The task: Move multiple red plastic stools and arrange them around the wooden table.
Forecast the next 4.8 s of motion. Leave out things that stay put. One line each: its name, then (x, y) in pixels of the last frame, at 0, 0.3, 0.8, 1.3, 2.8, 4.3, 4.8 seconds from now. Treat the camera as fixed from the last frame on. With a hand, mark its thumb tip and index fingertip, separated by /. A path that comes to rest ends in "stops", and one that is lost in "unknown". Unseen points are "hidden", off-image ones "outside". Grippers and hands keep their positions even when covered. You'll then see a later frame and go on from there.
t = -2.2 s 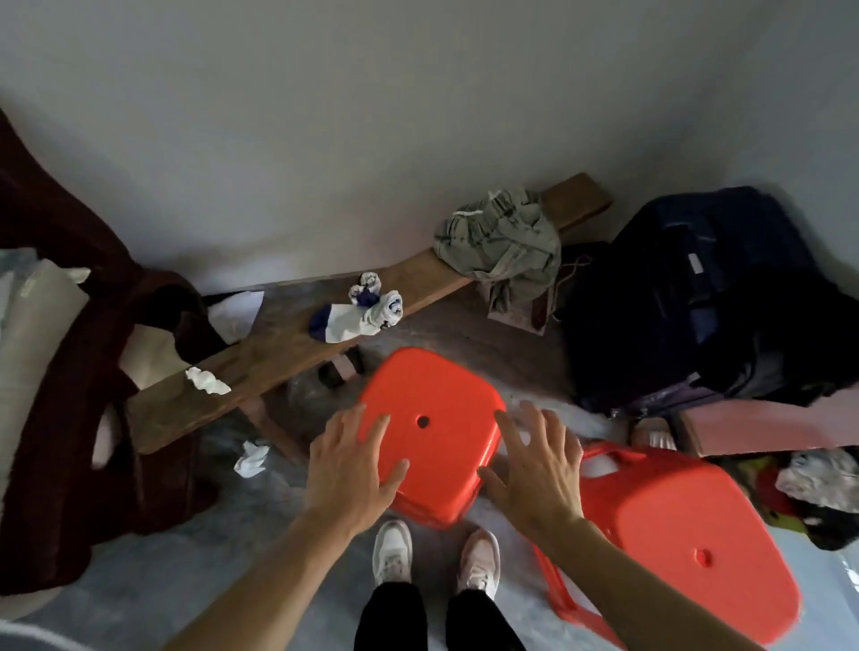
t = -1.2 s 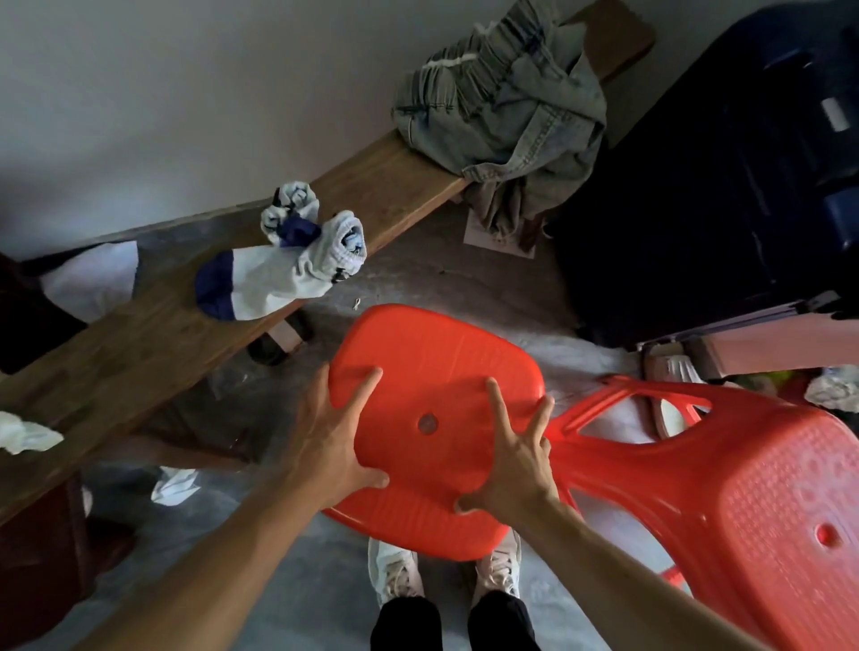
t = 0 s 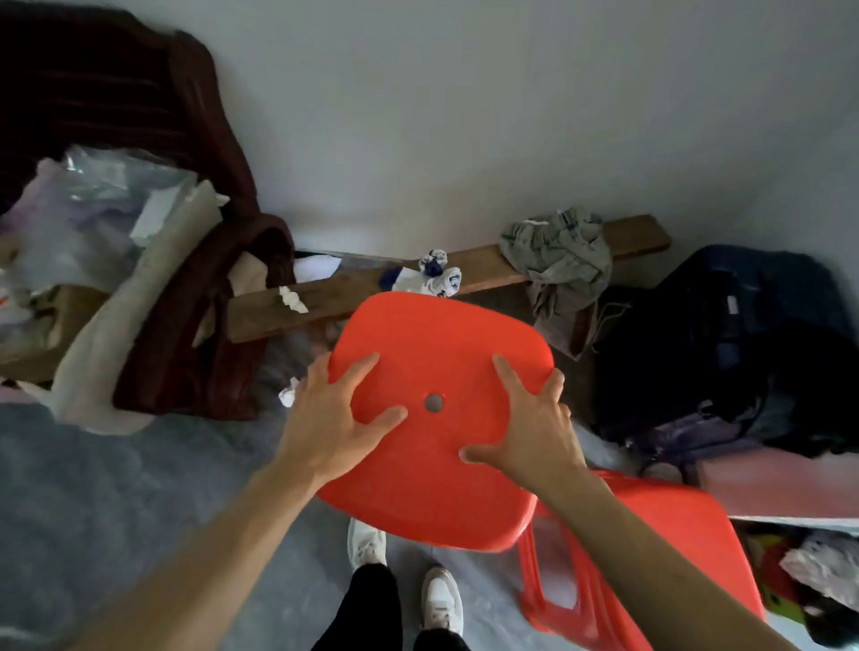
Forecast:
plain red plastic stool: (435, 413) (330, 459) outside outside outside outside outside
left hand: (405, 409)/(375, 348) (270, 478)/(207, 399) outside outside unknown
right hand: (456, 458)/(497, 349) (348, 516)/(374, 362) outside outside outside outside outside

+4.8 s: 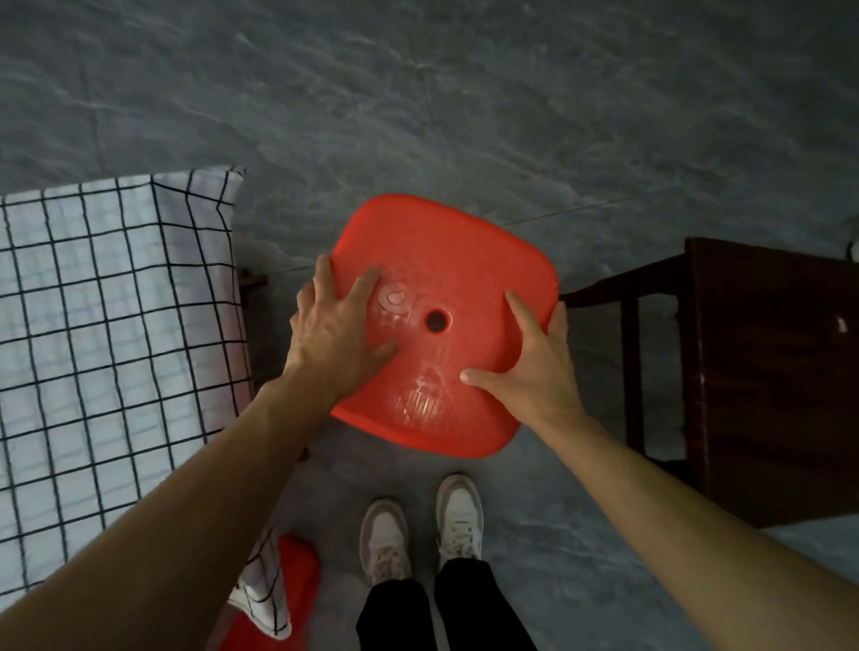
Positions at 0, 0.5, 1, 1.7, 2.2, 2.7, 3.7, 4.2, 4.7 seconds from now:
plain red plastic stool: (438, 323) (437, 325) (427, 340) (427, 340) hidden hidden hidden hidden hidden
left hand: (396, 344)/(373, 263) (385, 356)/(366, 278) (370, 621)/(210, 368) unknown
right hand: (458, 378)/(513, 289) (478, 381)/(522, 288) (547, 567)/(576, 226) unknown

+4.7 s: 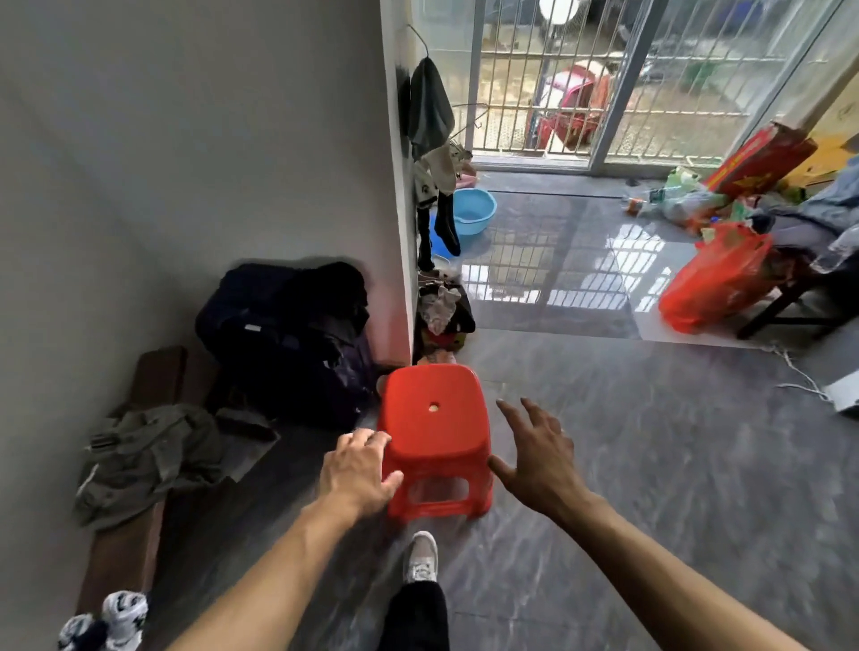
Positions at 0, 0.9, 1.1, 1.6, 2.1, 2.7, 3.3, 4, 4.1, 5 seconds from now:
plain red plastic stool: (435, 427) (435, 427) (435, 427) (436, 436) (462, 432) (612, 387) outside outside outside outside
left hand: (405, 470)/(390, 433) (407, 391)/(401, 379) (416, 408)/(412, 391) (420, 414)/(409, 377) (449, 405)/(438, 366) (618, 347)/(613, 297) outside outside outside outside
right hand: (487, 457)/(506, 396) (465, 389)/(480, 366) (458, 412)/(475, 380) (449, 426)/(469, 381) (473, 413)/(505, 384) (646, 370)/(702, 344) outside outside outside outside

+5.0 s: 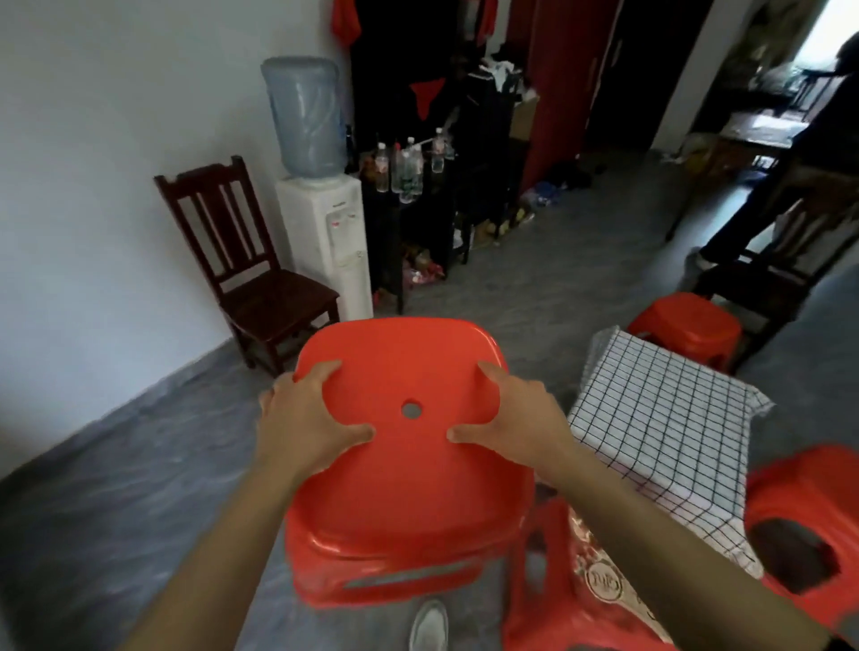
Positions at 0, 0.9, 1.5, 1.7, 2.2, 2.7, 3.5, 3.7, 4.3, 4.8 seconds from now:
plain red plastic stool: (409, 440) (486, 257) (534, 240) (538, 250) (538, 298) (538, 316) (538, 313) (538, 314) (529, 309) (521, 309)
left hand: (376, 429)/(338, 361) (470, 248)/(464, 227) (518, 241)/(515, 220) (520, 254)/(518, 235) (528, 299)/(527, 285) (520, 321)/(527, 304) (530, 318)/(550, 300) (530, 317)/(550, 301) (520, 312)/(534, 294) (504, 313)/(507, 297)
right hand: (444, 435)/(479, 358) (503, 257)/(544, 234) (544, 246)/(576, 233) (547, 259)/(577, 243) (544, 313)/(571, 302) (539, 329)/(567, 320) (533, 337)/(565, 331) (534, 338)/(566, 332) (530, 332)/(559, 325) (525, 324)/(550, 314)

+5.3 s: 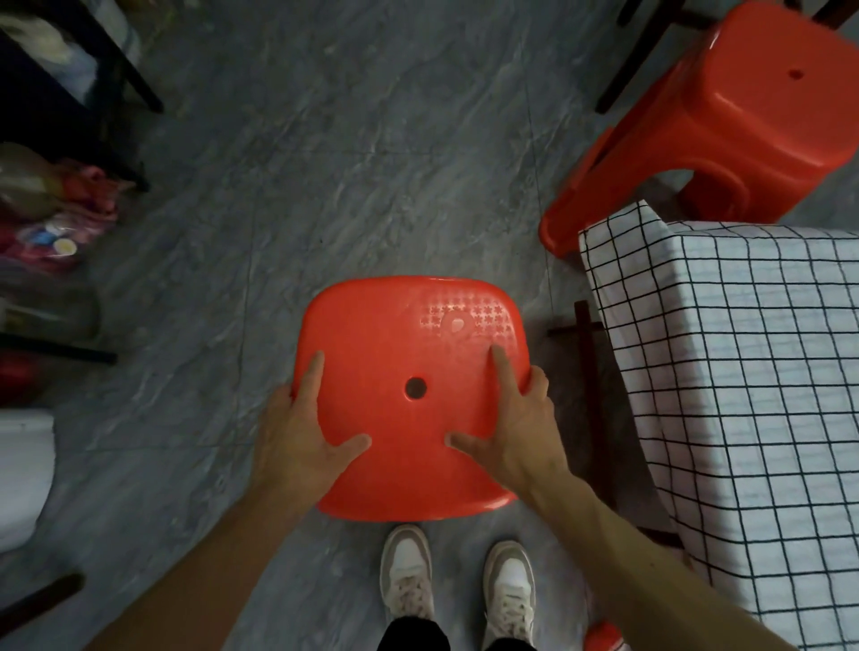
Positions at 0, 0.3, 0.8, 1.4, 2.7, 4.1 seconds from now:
plain red plastic stool: (415, 392) (363, 400) (366, 406) (350, 418) (359, 345) (359, 345)
left hand: (369, 438)/(314, 348) (314, 454)/(259, 363) (321, 458)/(263, 380) (302, 468)/(262, 396) unknown
right hand: (443, 441)/(498, 343) (400, 451)/(448, 346) (407, 455)/(450, 346) (395, 469)/(436, 361) unknown

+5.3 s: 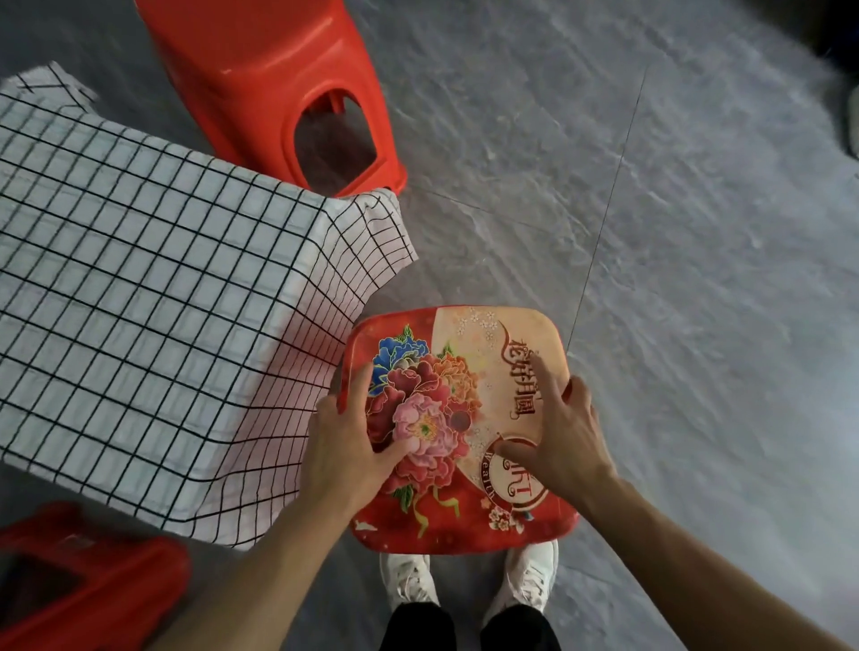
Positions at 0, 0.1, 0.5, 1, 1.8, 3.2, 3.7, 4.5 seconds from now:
red stool with floral seat: (459, 427) (458, 427) (465, 403) (466, 403) (549, 427) (553, 436) (547, 441) (547, 441)
left hand: (421, 436)/(364, 359) (421, 439)/(366, 358) (419, 397)/(399, 326) (414, 429)/(382, 340) (519, 457)/(498, 361) (553, 458)/(528, 360) unknown
right hand: (491, 443)/(537, 352) (492, 444)/(538, 353) (497, 439)/(563, 364) (501, 447)/(559, 367) (608, 485)/(667, 407) (673, 506)/(729, 435) unknown

